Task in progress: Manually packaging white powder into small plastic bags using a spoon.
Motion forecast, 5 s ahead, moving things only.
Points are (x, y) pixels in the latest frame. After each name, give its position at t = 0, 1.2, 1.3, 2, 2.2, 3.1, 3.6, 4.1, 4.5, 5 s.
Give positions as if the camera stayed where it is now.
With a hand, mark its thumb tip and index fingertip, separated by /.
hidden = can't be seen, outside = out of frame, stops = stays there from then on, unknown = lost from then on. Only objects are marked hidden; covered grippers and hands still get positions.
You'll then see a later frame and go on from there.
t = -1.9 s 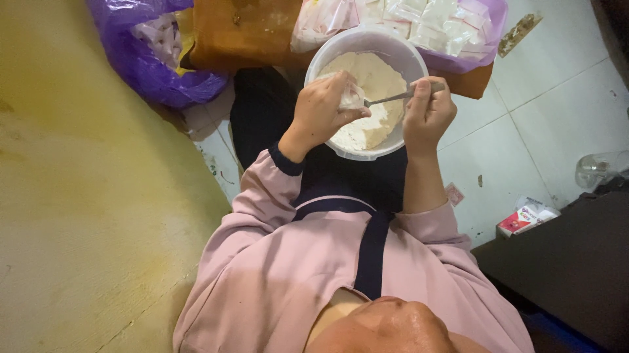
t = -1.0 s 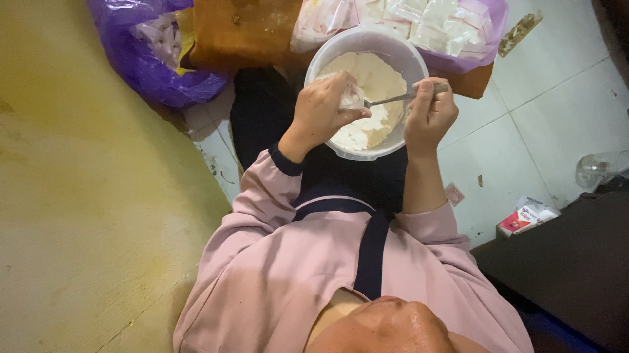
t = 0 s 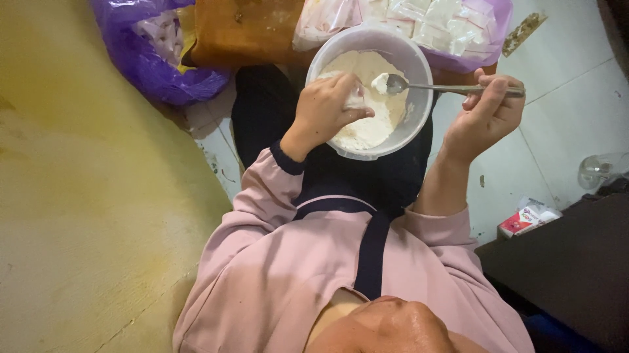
metal spoon: (444, 88) (429, 102) (427, 92) (388, 94) (388, 95) (399, 102) (441, 89) (417, 102) (405, 115) (392, 90)
left hand: (373, 114)/(355, 93) (363, 99)/(357, 81) (363, 98)/(359, 83) (368, 108)/(354, 86) stops
right hand: (503, 81)/(485, 84) (472, 140)/(461, 119) (469, 122)/(456, 104) (404, 85)/(398, 90) (403, 84)/(397, 90) (431, 87)/(413, 98) (501, 81)/(473, 82) (468, 102)/(446, 97) (436, 145)/(427, 130) (406, 84)/(402, 86)

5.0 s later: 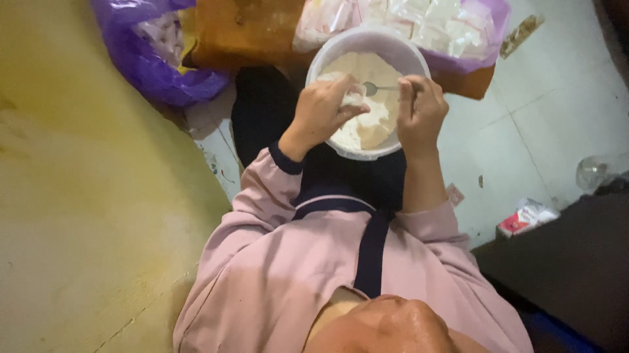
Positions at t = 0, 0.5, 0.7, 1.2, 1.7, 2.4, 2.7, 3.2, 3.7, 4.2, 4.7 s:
metal spoon: (390, 88) (382, 102) (383, 102) (388, 98) (392, 96) (420, 87) (439, 84) (447, 89) (393, 114) (407, 86) hidden
right hand: (404, 82)/(400, 84) (393, 83)/(392, 93) (399, 82)/(393, 93) (411, 81)/(401, 92) (424, 81)/(408, 91) (457, 82)/(438, 83) (481, 79)/(462, 79) (503, 85)/(487, 85) (418, 122)/(407, 110) (419, 91)/(418, 88) (377, 102)/(383, 90)

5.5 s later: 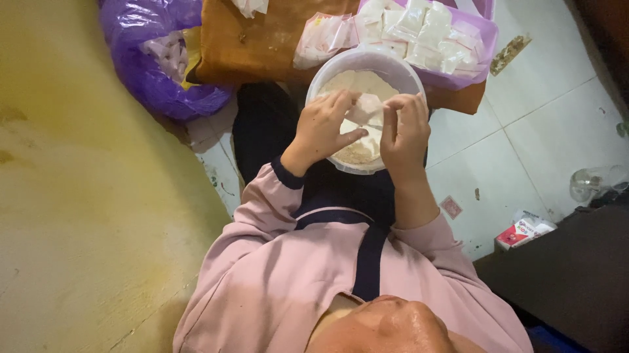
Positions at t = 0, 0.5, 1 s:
left hand: (364, 134)/(358, 99) (360, 112)/(359, 110) (355, 113)/(357, 104)
right hand: (387, 105)/(383, 107) (378, 111)/(377, 114) (374, 113)/(376, 113)

